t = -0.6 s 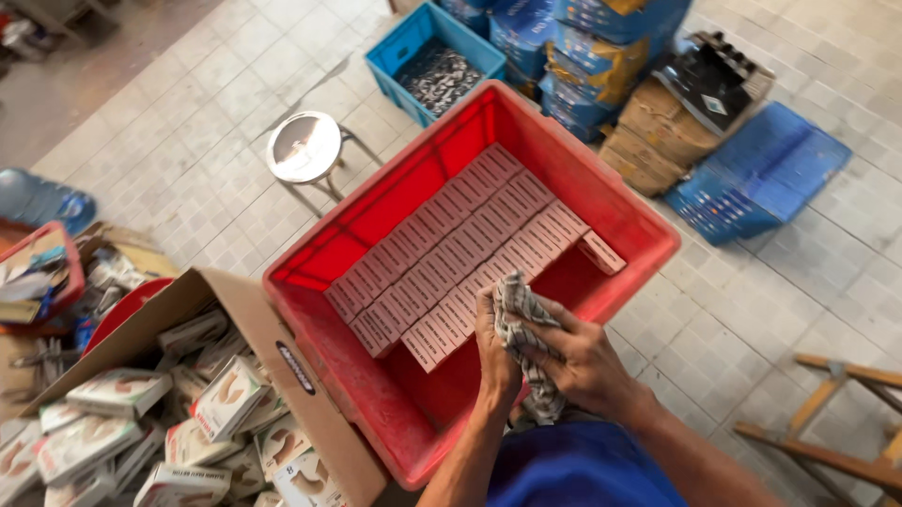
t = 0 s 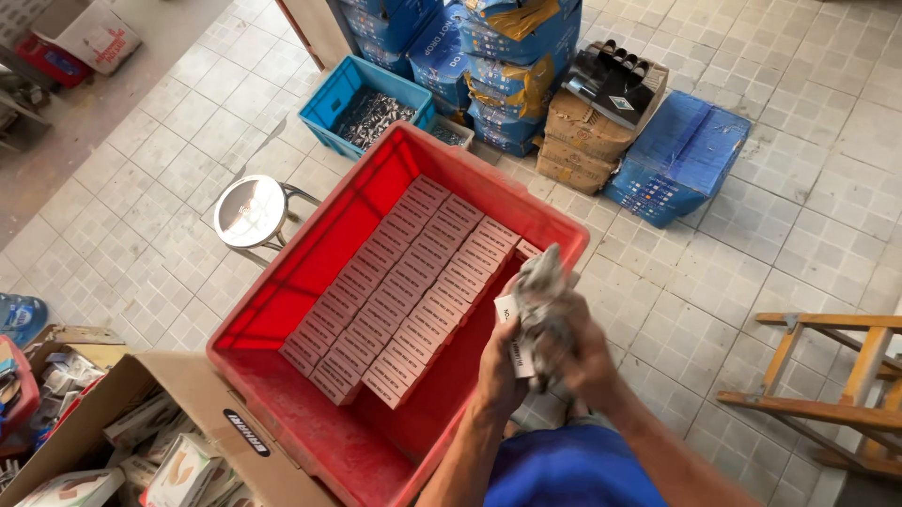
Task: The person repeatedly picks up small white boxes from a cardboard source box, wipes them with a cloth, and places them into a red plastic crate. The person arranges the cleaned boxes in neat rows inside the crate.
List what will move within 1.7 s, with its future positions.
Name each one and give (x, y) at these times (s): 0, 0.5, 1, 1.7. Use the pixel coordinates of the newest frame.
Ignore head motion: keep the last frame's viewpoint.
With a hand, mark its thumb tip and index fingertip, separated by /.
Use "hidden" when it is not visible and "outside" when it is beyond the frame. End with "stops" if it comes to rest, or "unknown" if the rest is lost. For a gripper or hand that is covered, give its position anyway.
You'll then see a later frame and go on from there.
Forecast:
small white box: (516, 335) (571, 330) (561, 343) (479, 370)
grey checked cloth: (544, 313) (600, 312) (593, 304) (491, 306)
left hand: (525, 330)/(523, 297) (562, 304)/(566, 281) (551, 310)/(589, 307) (459, 349)/(464, 321)
right hand: (548, 333)/(548, 297) (610, 333)/(601, 310) (589, 339)/(579, 294) (485, 323)/(495, 311)

